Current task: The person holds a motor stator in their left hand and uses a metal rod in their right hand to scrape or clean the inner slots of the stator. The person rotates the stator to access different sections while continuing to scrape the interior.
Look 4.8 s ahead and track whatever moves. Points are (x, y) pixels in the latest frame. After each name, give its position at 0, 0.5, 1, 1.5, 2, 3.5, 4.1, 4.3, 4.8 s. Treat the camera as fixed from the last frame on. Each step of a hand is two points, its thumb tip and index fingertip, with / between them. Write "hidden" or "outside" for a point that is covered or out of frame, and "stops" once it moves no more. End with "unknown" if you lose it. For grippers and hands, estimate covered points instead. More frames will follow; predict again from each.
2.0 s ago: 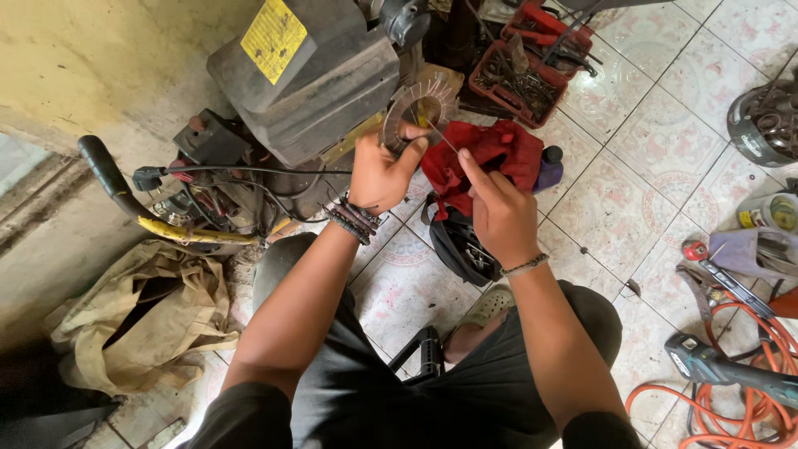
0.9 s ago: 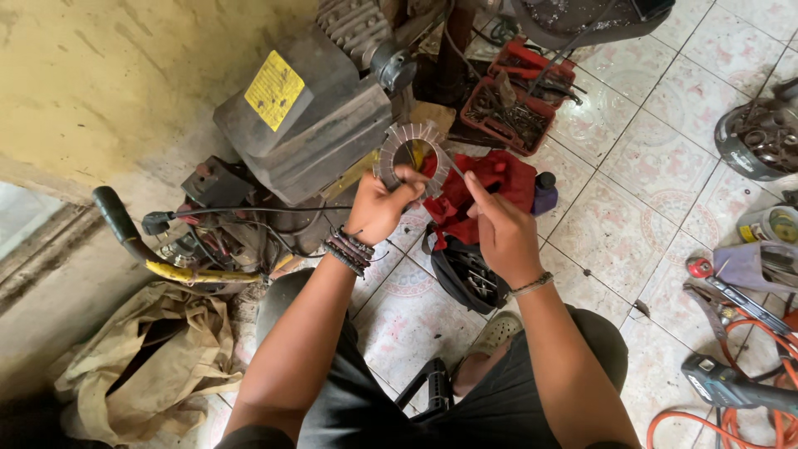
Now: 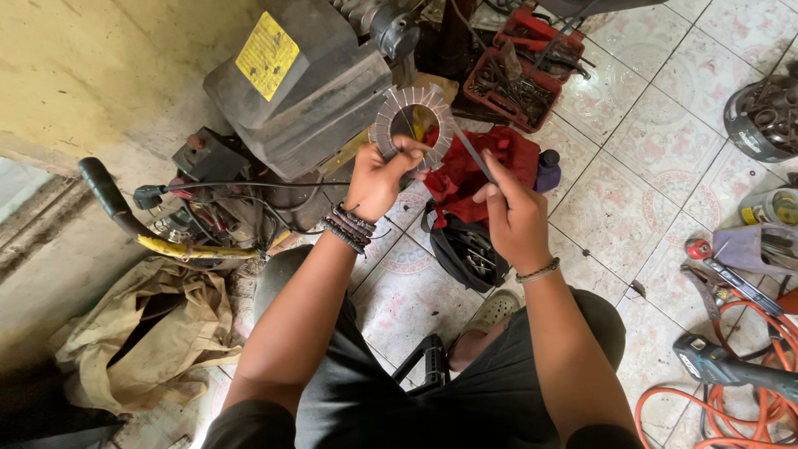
slotted metal ring (stator): (414, 126) (401, 118) (421, 136) (390, 117) (402, 126) (412, 144) (413, 157) (426, 168) (418, 167)
thin flat metal blade: (475, 155) (462, 157) (458, 155) (474, 153) (467, 156) (472, 162) (470, 172) (465, 173) (488, 174)
left hand: (420, 155)/(429, 150) (409, 146)/(418, 140) (424, 161)/(435, 156) (397, 148)/(408, 139) (404, 156)/(415, 150) (405, 171)/(414, 169) (404, 181)/(410, 181) (416, 191)/(420, 192) (404, 188)/(412, 188)
right hand: (497, 184)/(483, 152) (493, 189)/(475, 158) (489, 190)/(471, 158) (504, 186)/(486, 157) (500, 186)/(481, 157) (506, 190)/(485, 170) (507, 196)/(483, 175) (498, 198)/(476, 177) (516, 201)/(501, 184)

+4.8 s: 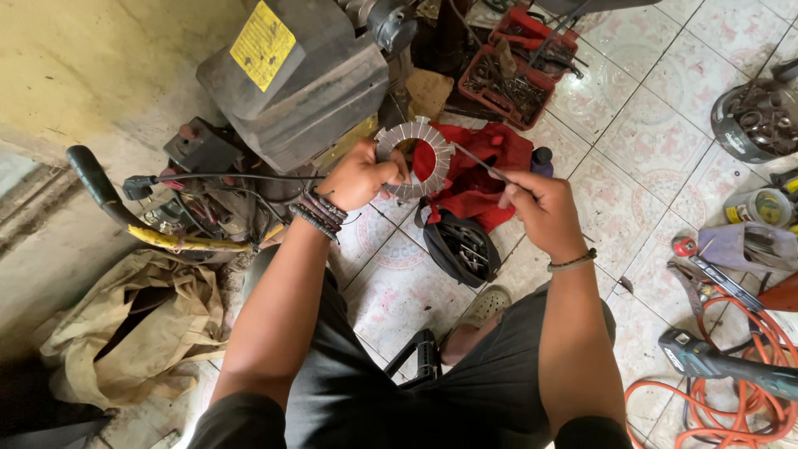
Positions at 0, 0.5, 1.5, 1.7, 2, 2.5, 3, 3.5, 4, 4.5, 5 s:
slotted metal ring (stator): (414, 158) (416, 175) (413, 137) (412, 118) (404, 114) (399, 116) (403, 114) (403, 117) (411, 129) (414, 131) (407, 128)
thin flat metal blade: (484, 166) (481, 184) (506, 143) (499, 136) (469, 143) (439, 141) (432, 145) (452, 135) (445, 135) (446, 136) (441, 140)
left hand: (400, 179)/(408, 179) (401, 188)/(406, 191) (409, 162)/(417, 163) (418, 148)/(425, 141) (422, 145)/(422, 130) (420, 144)/(419, 134) (422, 142)/(419, 133) (424, 141)/(424, 133) (431, 152)/(430, 144) (435, 155)/(432, 149) (429, 150)/(423, 147)
right hand: (511, 193)/(496, 177) (508, 198)/(497, 193) (523, 173)/(509, 169) (504, 177)/(496, 143) (482, 180)/(481, 139) (463, 186)/(447, 146) (466, 186)/(445, 150) (474, 181)/(464, 145) (466, 189)/(455, 148) stops

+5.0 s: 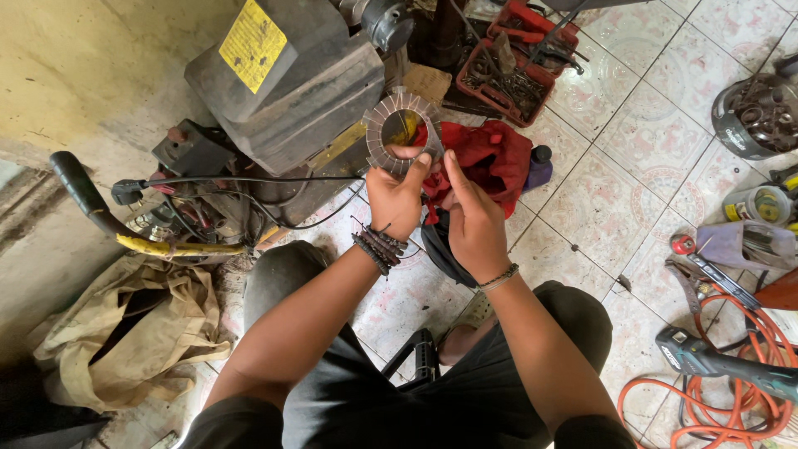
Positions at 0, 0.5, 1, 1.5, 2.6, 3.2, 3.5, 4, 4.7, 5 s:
slotted metal ring (stator): (403, 132) (382, 123) (386, 125) (380, 121) (392, 132) (388, 131) (384, 127) (383, 129) (394, 135) (390, 135)
left hand: (425, 155)/(420, 152) (407, 143)/(405, 141) (412, 146)/(410, 145) (405, 142)/(404, 140) (412, 153)/(411, 151) (411, 152)/(409, 150) (408, 149)/(408, 147) (406, 148)/(406, 148) (417, 153)/(415, 150) (411, 152)/(412, 151)

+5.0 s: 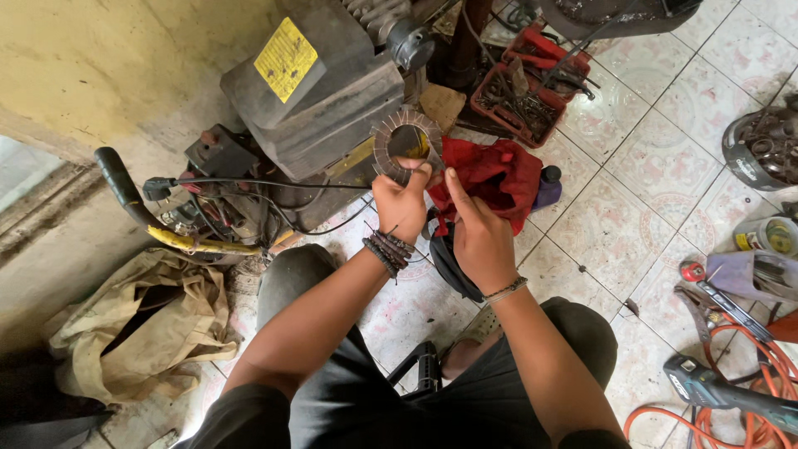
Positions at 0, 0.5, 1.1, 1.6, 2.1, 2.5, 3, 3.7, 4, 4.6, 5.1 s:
slotted metal ring (stator): (408, 147) (396, 140) (399, 142) (412, 149) (402, 143) (414, 149) (397, 138) (403, 142) (379, 123) (427, 134) (411, 124)
left hand: (427, 164)/(428, 163) (416, 158)/(417, 158) (418, 161)/(419, 159) (427, 169)/(428, 166) (424, 163)/(425, 162) (431, 168)/(431, 166) (418, 159)/(417, 158) (423, 161)/(424, 161) (400, 142)/(403, 141) (427, 152)/(429, 149) (418, 149)/(426, 147)
right hand: (467, 214)/(447, 171) (466, 214)/(444, 175) (465, 215)/(441, 173) (465, 210)/(444, 168) (467, 214)/(446, 174) (469, 210)/(448, 168) (467, 214)/(443, 174) (468, 213)/(445, 172) (476, 221)/(449, 179) (482, 195)/(463, 167) (466, 207)/(446, 173)

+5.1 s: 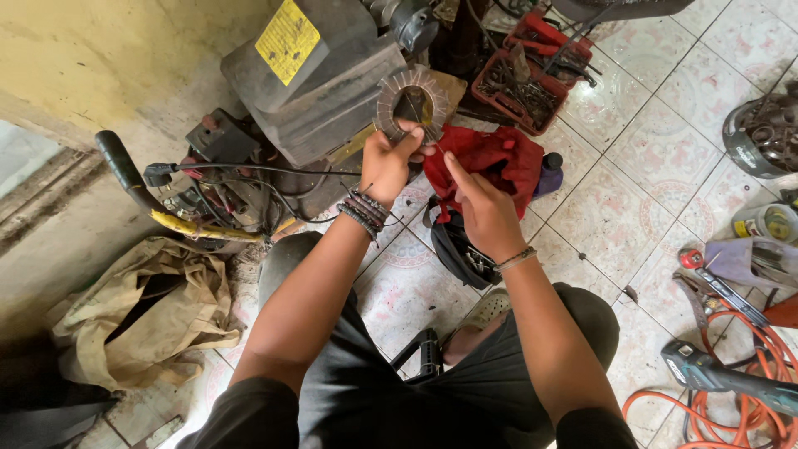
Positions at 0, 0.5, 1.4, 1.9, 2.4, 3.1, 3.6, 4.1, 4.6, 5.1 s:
slotted metal ring (stator): (413, 106) (409, 103) (474, 150) (412, 139) (426, 178) (412, 187) (406, 186) (400, 181) (389, 175) (401, 182)
thin flat metal blade: (440, 148) (462, 133) (533, 128) (450, 149) (459, 191) (439, 203) (434, 202) (430, 197) stops
left hand: (419, 132)/(427, 130) (427, 127)/(426, 118) (481, 175)/(478, 178) (425, 158)/(430, 160) (446, 201)/(445, 190) (426, 207)/(428, 198) (422, 207)/(424, 197) (415, 203)/(418, 194) (409, 196)/(412, 189) (418, 203)/(420, 196)
right hand: (467, 190)/(448, 156) (483, 180)/(473, 145) (512, 159)/(527, 130) (469, 159)/(437, 180) (467, 196)/(458, 237) (453, 212)/(447, 253) (449, 214)/(433, 246) (439, 210)/(423, 235) stops

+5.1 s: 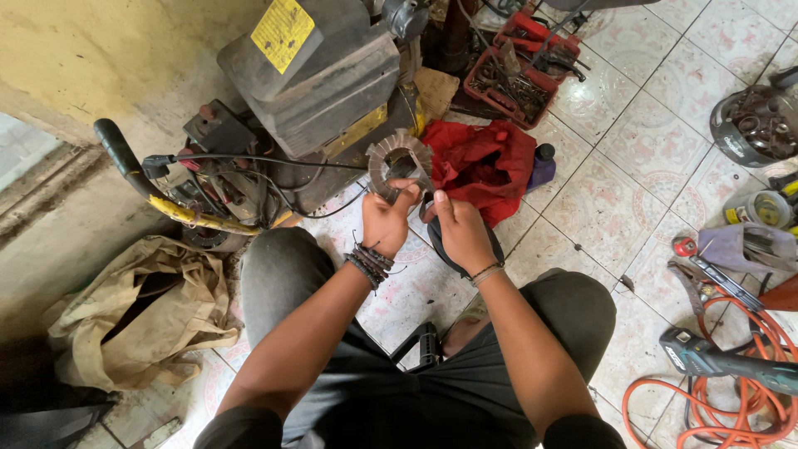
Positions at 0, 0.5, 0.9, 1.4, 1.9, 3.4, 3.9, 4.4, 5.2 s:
slotted metal ring (stator): (399, 167) (397, 165) (396, 164) (364, 147) (371, 144) (400, 162) (397, 159) (356, 139) (382, 145)
left hand: (416, 188)/(418, 181) (415, 186)/(419, 181) (414, 183)/(417, 178) (386, 164)/(388, 160) (391, 164)/(394, 159) (416, 182)/(418, 175) (414, 180)/(417, 173) (379, 158)/(384, 153) (401, 171)/(399, 165)
right hand: (437, 193)/(419, 220) (438, 193)/(422, 222) (438, 193)/(423, 221) (434, 201)/(424, 227) (442, 196)/(425, 220) (438, 195)/(423, 222) (434, 196)/(419, 220) (445, 199)/(427, 223) (436, 199)/(426, 197)

